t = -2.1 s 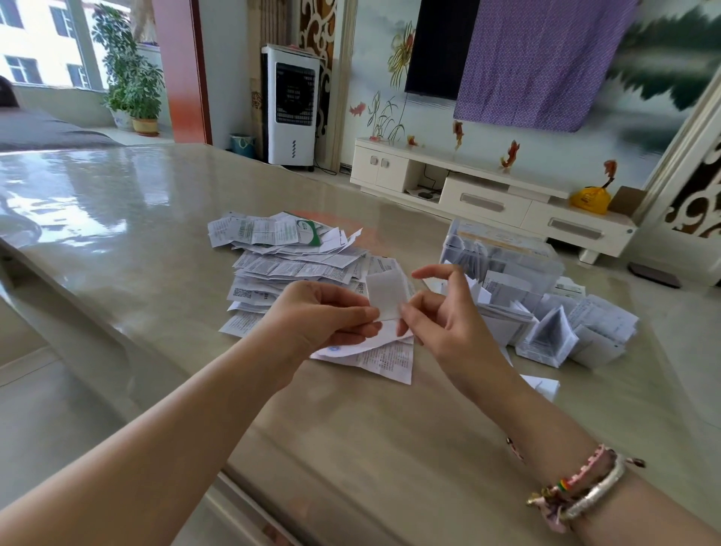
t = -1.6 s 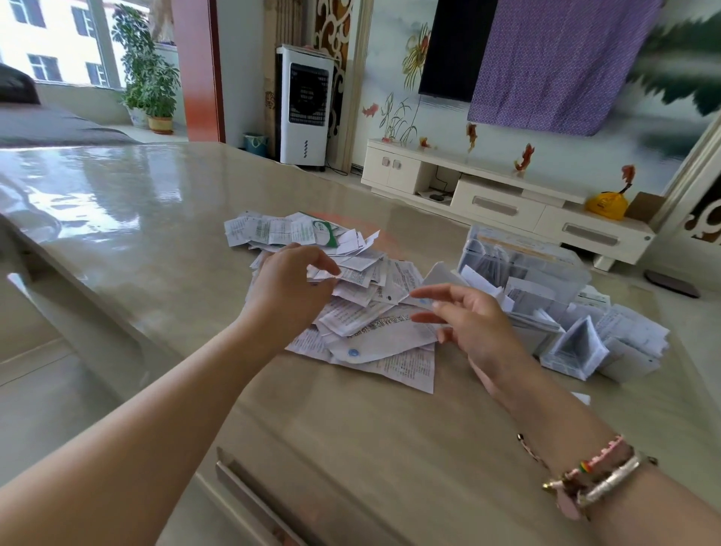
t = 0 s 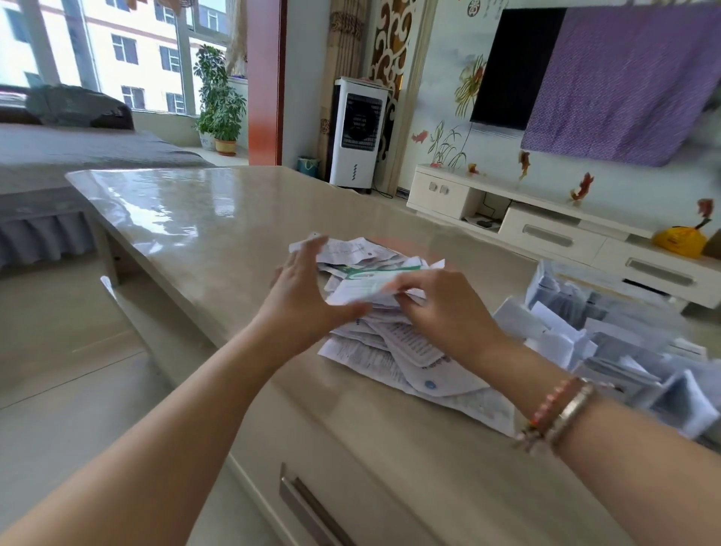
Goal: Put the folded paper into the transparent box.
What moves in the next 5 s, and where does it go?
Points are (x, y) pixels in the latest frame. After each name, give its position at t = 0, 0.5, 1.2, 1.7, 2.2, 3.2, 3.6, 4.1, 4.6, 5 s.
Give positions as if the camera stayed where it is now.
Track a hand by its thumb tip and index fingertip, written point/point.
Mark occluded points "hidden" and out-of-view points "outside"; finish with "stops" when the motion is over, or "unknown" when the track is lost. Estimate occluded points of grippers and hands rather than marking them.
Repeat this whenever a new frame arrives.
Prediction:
white leaflet with green curved logo: (377, 283) (462, 360) (463, 388) (461, 397) (452, 372) (461, 378) (478, 398) (444, 387) (450, 388) (453, 388)
left hand: (369, 315)/(345, 252) (438, 357)/(415, 367) (434, 363)/(434, 328) (471, 414)/(453, 387) (431, 346)/(416, 340) (407, 351)/(408, 326) (461, 382)/(428, 347) (409, 380)/(411, 351) (431, 371)/(428, 353) (425, 359)/(427, 350)
right hand: (403, 296)/(386, 301) (494, 356)/(481, 372) (475, 378)/(495, 368) (468, 404)/(458, 393) (478, 369)/(483, 361) (471, 392)/(466, 364) (494, 399)/(472, 383) (446, 388)/(454, 374) stops

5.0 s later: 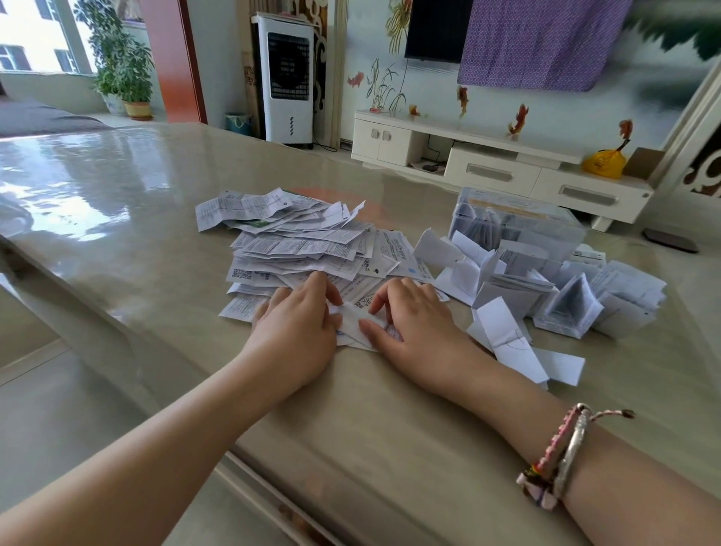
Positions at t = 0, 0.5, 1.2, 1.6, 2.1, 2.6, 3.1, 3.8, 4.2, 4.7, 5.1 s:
white leaflet with green curved logo: (357, 323) (362, 322) (412, 271) (557, 320) hidden hidden hidden (579, 345) stops
small white leaflet with blue dot: (232, 208) (232, 208) (232, 208) (232, 208) (232, 208) (232, 208) (213, 213) (287, 265) (347, 310) (363, 304) (369, 322)
left hand: (334, 301)/(336, 291) (336, 301)/(339, 289) (365, 261)/(372, 262) (434, 274)/(438, 275) (375, 267)/(384, 266) (176, 253)/(188, 250) (155, 248)/(164, 240) (269, 275)/(266, 234) (288, 307)/(336, 293) (346, 321)/(324, 271) (346, 324)/(342, 274)
right hand: (356, 321)/(369, 306) (385, 310)/(386, 297) (434, 291)/(433, 252) (584, 342)/(579, 310) (466, 292)/(458, 269) (278, 221)/(280, 197) (224, 220)/(223, 199) (343, 255)/(330, 250) (378, 308)/(375, 312) (383, 318)/(397, 294) (362, 340)/(361, 307)

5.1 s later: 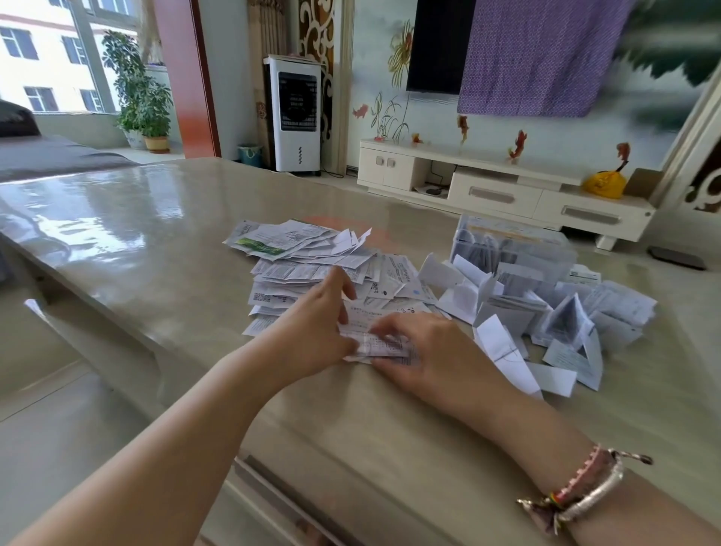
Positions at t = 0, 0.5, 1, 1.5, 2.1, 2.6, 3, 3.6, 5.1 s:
small white leaflet with blue dot: (377, 340) (370, 332) (382, 336) (387, 340) (371, 344) (371, 349) (373, 347) (471, 321) hidden
left hand: (357, 342)/(352, 296) (377, 331)/(357, 303) (364, 330)/(352, 306) (372, 342)/(361, 324) (344, 332)/(351, 316) (359, 340)/(355, 325) (354, 339)/(352, 322) (379, 294)/(382, 290) (208, 286)/(221, 281)
right hand: (371, 356)/(370, 327) (395, 328)/(389, 328) (391, 333)/(399, 309) (394, 352)/(386, 320) (367, 351)/(379, 321) (396, 340)/(406, 325) (366, 363)/(372, 335) (472, 320)/(463, 301) (259, 254)/(272, 227)

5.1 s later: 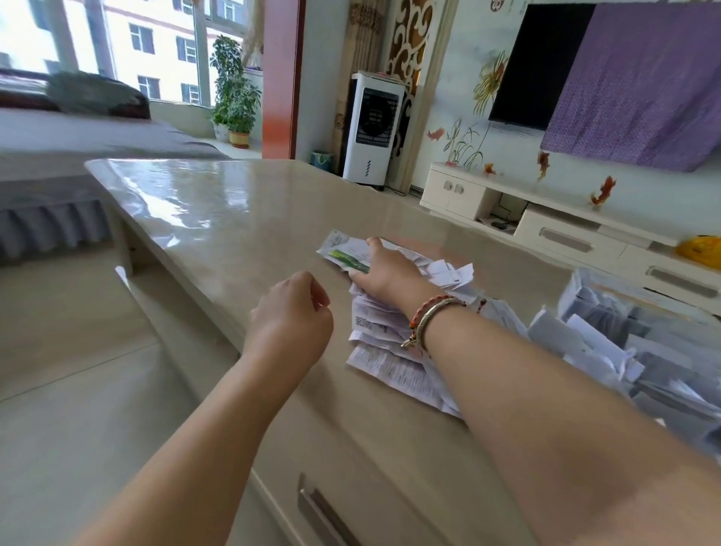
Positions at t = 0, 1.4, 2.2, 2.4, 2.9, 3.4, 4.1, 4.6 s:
white leaflet with green picture: (355, 258) (486, 376) (478, 405) (480, 406) (473, 398) (493, 410) (473, 405) (465, 410)
left hand: (313, 301)/(328, 299) (468, 385)/(440, 361) (452, 404)/(462, 382) (461, 409)/(464, 390) (433, 371)/(436, 357) (463, 394)/(452, 381) (433, 381)/(455, 386) (434, 386)/(436, 386)
right hand: (354, 272)/(369, 245) (503, 375)/(513, 384) (479, 419)/(469, 396) (491, 414)/(472, 399) (497, 390)/(498, 389) (492, 422)/(479, 395) (469, 409)/(471, 373) (490, 408)/(498, 380)

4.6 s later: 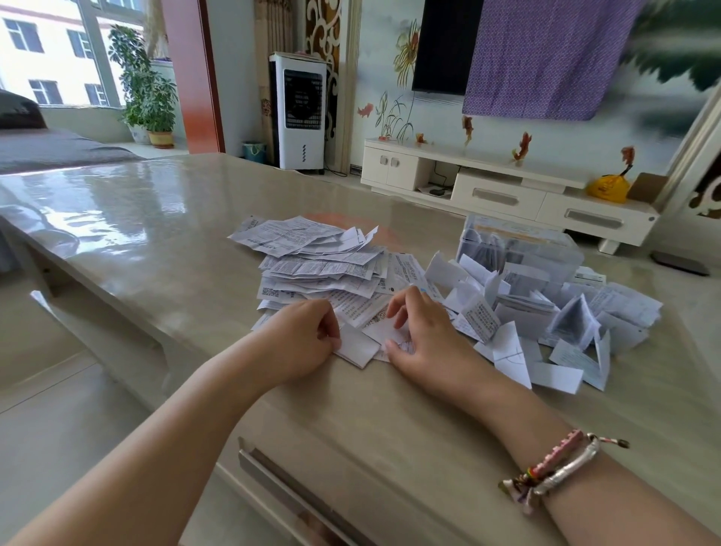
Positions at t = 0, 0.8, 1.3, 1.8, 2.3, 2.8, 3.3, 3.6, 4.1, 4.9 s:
white leaflet with green picture: (356, 344) (418, 312) hidden hidden hidden hidden hidden (448, 304) stops
creased white leaflet with dense text: (290, 235) (290, 235) (290, 235) (290, 235) (263, 239) (319, 279) (337, 301) (337, 307) (338, 315) (347, 326)
left hand: (335, 333)/(337, 332) (334, 272)/(336, 274) (327, 262)/(329, 246) (219, 272)/(229, 262) (213, 274)/(208, 247) (293, 306)/(304, 289) (310, 300)/(293, 308) (312, 321)/(288, 256) (333, 334)/(334, 318) (327, 322)/(327, 313)
right hand: (381, 340)/(385, 316) (417, 314)/(417, 305) (412, 296)/(423, 288) (305, 248)/(317, 230) (273, 246)/(276, 258) (362, 308)/(348, 309) (374, 298)/(375, 302) (365, 317)/(382, 290) (347, 340)/(347, 317) (357, 336)/(351, 311)

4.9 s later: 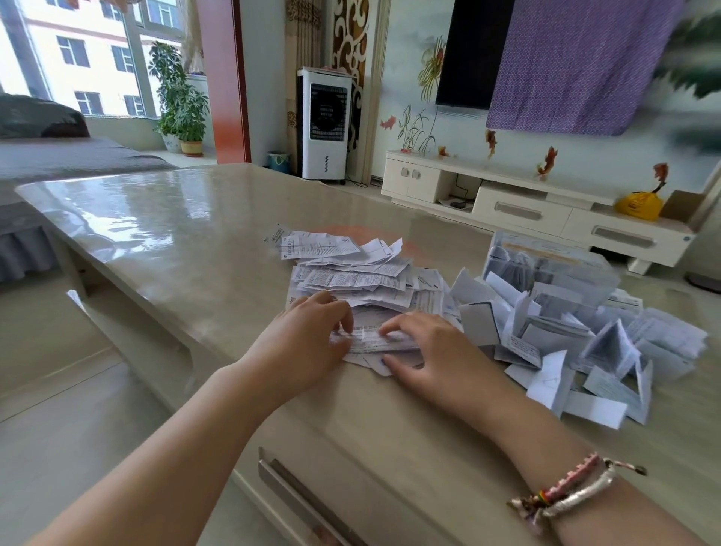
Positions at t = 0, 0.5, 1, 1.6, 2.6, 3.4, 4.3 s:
creased white leaflet with dense text: (373, 341) (354, 317) (341, 335) (404, 267) (420, 250) stops
white leaflet with blank back: (319, 245) (319, 245) (319, 245) (319, 245) (312, 240) (315, 267) (373, 319)
left hand: (353, 336)/(354, 327) (346, 340)/(346, 328) (333, 337)/(317, 314) (331, 272)/(332, 278) (283, 264)/(292, 262) (301, 283)/(279, 239) (347, 328)/(341, 316)
right hand: (383, 352)/(377, 327) (356, 331)/(370, 298) (351, 350)/(358, 318) (417, 270)/(419, 257) (345, 242)/(344, 234) (347, 268)/(331, 269) (391, 325)/(406, 335)

